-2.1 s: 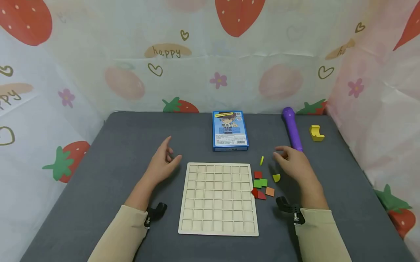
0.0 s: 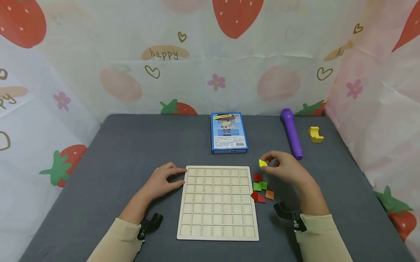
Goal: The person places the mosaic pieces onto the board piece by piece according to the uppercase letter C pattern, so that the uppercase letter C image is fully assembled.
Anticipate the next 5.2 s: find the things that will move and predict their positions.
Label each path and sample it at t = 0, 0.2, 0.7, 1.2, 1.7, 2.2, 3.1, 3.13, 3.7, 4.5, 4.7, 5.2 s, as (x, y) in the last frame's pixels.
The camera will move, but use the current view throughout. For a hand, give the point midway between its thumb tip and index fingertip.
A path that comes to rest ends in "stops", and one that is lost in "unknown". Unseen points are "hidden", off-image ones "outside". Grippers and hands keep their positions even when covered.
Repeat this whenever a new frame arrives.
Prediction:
yellow quarter-circle tile: (262, 163) (254, 164) (236, 168) (227, 179) stops
red square tile: (258, 178) (258, 178) (258, 178) (258, 178) (258, 178) (258, 178) (258, 178) (258, 178) (258, 178) (258, 173) (258, 173) (254, 162)
right hand: (255, 163) (248, 163) (231, 167) (222, 177) (221, 177) (221, 177) (222, 178) (222, 178) (248, 156) (253, 171) (255, 172) (251, 162)

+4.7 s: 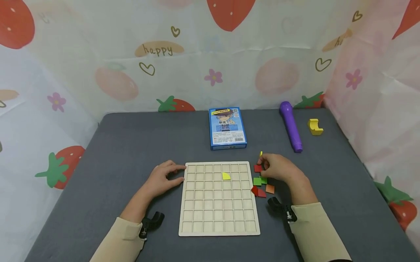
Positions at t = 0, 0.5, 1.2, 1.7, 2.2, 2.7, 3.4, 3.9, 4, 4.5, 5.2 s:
red square tile: (258, 168) (253, 158) (227, 159) (217, 173) stops
right hand: (254, 167) (250, 158) (225, 159) (215, 170) (215, 172) (217, 165) (253, 149) (252, 152) (252, 153) (255, 158) (251, 155)

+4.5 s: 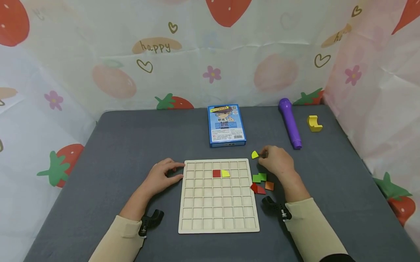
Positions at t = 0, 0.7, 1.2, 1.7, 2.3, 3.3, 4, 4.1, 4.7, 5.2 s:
yellow quarter-circle tile: (255, 155) (254, 153) (248, 147) (234, 148) (211, 165) (208, 173) stops
right hand: (254, 155) (251, 152) (245, 148) (233, 149) (211, 164) (209, 169) (240, 158) (244, 161) (254, 177) (252, 176)

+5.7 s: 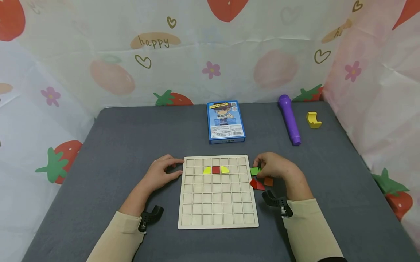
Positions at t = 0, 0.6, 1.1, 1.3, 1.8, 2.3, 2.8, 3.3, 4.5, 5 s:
green square tile: (254, 171) (246, 157) (229, 160) (221, 165) (208, 177) stops
green square tile: (262, 173) (262, 173) (262, 173) (262, 173) (262, 173) (262, 173) (262, 173) hidden (256, 159) (238, 165)
right hand: (251, 170) (243, 156) (227, 160) (219, 164) (207, 176) (205, 178) (213, 172) (248, 164) (251, 158) (234, 164)

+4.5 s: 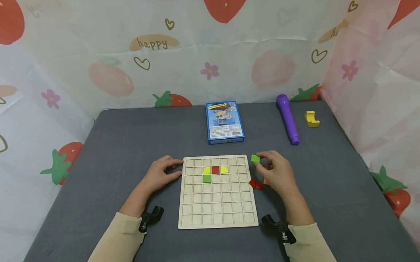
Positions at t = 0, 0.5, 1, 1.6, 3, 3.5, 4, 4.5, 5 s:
green square tile: (255, 159) (238, 165) (216, 179) (205, 188) stops
red quarter-circle tile: (252, 183) (252, 183) (252, 183) (252, 183) (252, 183) (252, 179) (252, 173) (246, 177) (246, 175)
right hand: (250, 158) (233, 164) (214, 177) (205, 186) (254, 175) (247, 177) (248, 169) (242, 177) (243, 174)

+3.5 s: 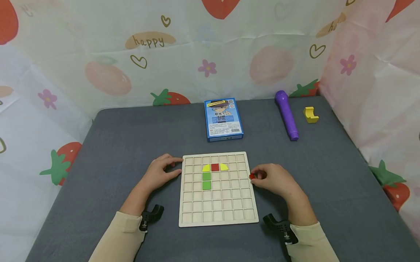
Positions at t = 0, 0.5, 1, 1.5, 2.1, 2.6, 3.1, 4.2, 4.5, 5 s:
red quarter-circle tile: (252, 176) (251, 170) (246, 175) (245, 173) (231, 169) (207, 190) (206, 193) stops
orange square tile: (267, 177) (267, 177) (267, 177) (267, 177) (267, 177) (267, 177) (267, 177) (268, 177) (267, 176) (238, 174)
right hand: (246, 174) (247, 166) (242, 174) (242, 171) (228, 168) (207, 187) (205, 192) (262, 176) (262, 175) (236, 173)

